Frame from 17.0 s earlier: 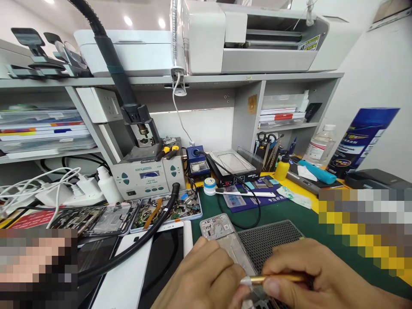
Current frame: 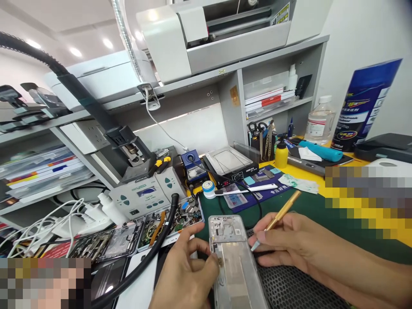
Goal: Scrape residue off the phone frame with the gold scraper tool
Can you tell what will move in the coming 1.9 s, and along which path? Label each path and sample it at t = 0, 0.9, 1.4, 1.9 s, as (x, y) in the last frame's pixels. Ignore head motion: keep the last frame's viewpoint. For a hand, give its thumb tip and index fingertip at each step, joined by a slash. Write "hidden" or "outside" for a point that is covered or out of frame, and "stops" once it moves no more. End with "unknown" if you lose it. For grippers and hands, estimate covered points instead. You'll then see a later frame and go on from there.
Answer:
gold scraper tool: (278, 218) (285, 237) (290, 251) (313, 267)
silver phone frame: (234, 266) (240, 270) (222, 253) (223, 253)
left hand: (221, 246)/(203, 226) (243, 266)/(225, 233) (226, 245)/(201, 217) (225, 246)/(204, 221)

